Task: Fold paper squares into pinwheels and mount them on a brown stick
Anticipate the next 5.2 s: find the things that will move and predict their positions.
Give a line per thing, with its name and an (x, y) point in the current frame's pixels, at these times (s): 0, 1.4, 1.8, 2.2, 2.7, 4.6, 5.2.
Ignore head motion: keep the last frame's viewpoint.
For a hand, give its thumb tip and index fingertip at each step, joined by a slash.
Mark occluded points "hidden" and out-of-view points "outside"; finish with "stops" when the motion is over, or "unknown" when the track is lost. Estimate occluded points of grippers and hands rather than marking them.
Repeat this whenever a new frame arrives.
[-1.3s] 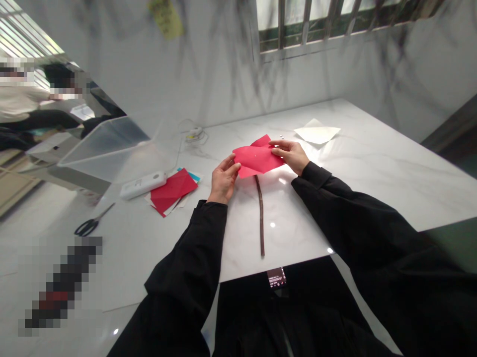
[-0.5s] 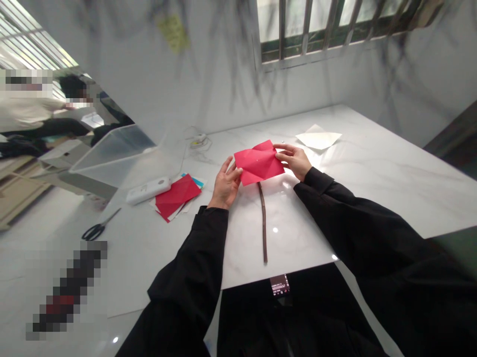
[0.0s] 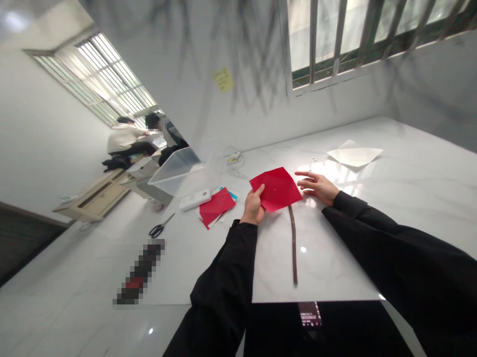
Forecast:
creased red paper square: (275, 189) (218, 201) (218, 206) stops
creased white paper square: (355, 155) (355, 155) (355, 155) (355, 155) (345, 161) (286, 180) (282, 182)
left hand: (264, 182)/(265, 181) (232, 200)/(226, 194) (247, 189)/(243, 184) (271, 186)/(271, 196) (275, 185)/(277, 196) (268, 178)/(268, 174) (278, 185)/(272, 180)
right hand: (297, 182)/(295, 175) (296, 189)/(292, 182) (296, 185)/(293, 182) (348, 166)/(344, 153) (356, 150)/(354, 147) (297, 182)/(299, 180) (290, 183)/(293, 182)

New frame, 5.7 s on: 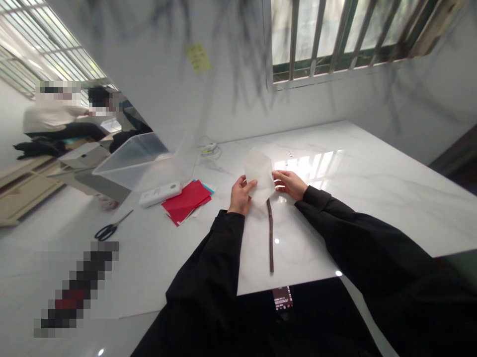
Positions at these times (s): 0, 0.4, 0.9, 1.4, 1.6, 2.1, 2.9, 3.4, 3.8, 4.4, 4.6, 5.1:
creased white paper square: (259, 177) (264, 180) (266, 182) (268, 184) (269, 184) (272, 178) (274, 172) (271, 175) stops
left hand: (259, 180)/(253, 176) (258, 176)/(257, 177) (265, 181)/(262, 179) (267, 183)/(266, 181) (268, 184)/(266, 182) (261, 178)/(261, 174) (273, 185)/(268, 184) (271, 184)/(260, 171) (272, 184)/(264, 177) (269, 182)/(263, 179) stops
right hand: (270, 173)/(270, 179) (269, 179)/(268, 180) (268, 181)/(268, 183) (267, 183)/(270, 185) (267, 184)/(269, 186) (269, 176)/(271, 179) (272, 173)/(274, 177) (266, 179)/(269, 183) stops

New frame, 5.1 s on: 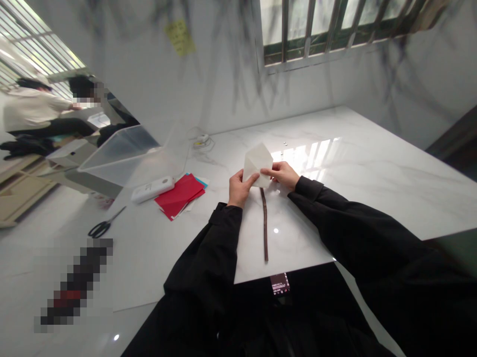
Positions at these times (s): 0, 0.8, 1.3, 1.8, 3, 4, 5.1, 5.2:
left hand: (260, 173)/(256, 171) (264, 177)/(257, 172) (264, 177)/(258, 171) (260, 173)/(258, 171) (252, 167)/(249, 176) (264, 177)/(258, 171) (258, 174)/(251, 166) (258, 174)/(251, 167)
right hand: (259, 170)/(262, 174) (259, 175)/(262, 178) (258, 175)/(264, 179) (260, 172)/(264, 175) (263, 164)/(268, 168) (260, 168)/(264, 171) (264, 162)/(270, 162) (264, 162)/(272, 163)

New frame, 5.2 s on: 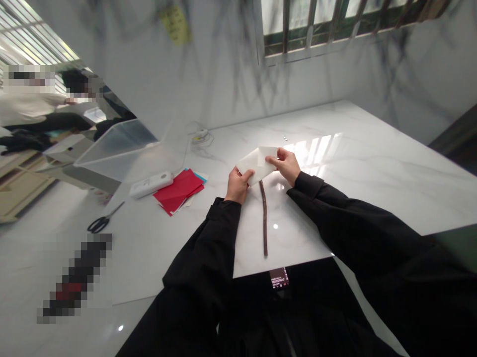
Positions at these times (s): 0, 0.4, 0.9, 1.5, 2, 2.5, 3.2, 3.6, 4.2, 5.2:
right hand: (263, 157)/(271, 158) (266, 149)/(269, 157) (259, 168)/(259, 169) (259, 168)/(260, 171) (259, 168)/(261, 170) (259, 168)/(261, 171) stops

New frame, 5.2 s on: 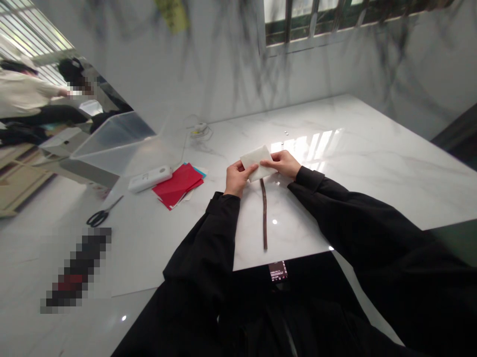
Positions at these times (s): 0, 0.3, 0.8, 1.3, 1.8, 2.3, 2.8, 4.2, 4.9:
right hand: (260, 162)/(263, 168) (259, 162)/(263, 168) (259, 163)/(263, 168) (259, 163)/(263, 168) (259, 163)/(263, 168) (259, 157)/(264, 165) (264, 147)/(265, 155) (258, 165)/(268, 175) (289, 147)/(290, 144)

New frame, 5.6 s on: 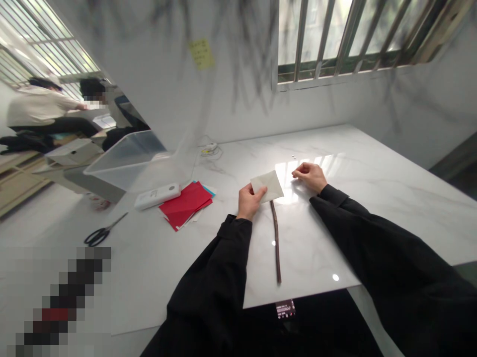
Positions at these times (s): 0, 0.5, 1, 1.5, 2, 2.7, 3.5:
right hand: (292, 173)/(296, 174) (282, 174)/(282, 173) (274, 187)/(273, 188) (274, 187)/(273, 187) (274, 188)/(275, 187) (272, 187)/(275, 187) (273, 187)/(274, 183)

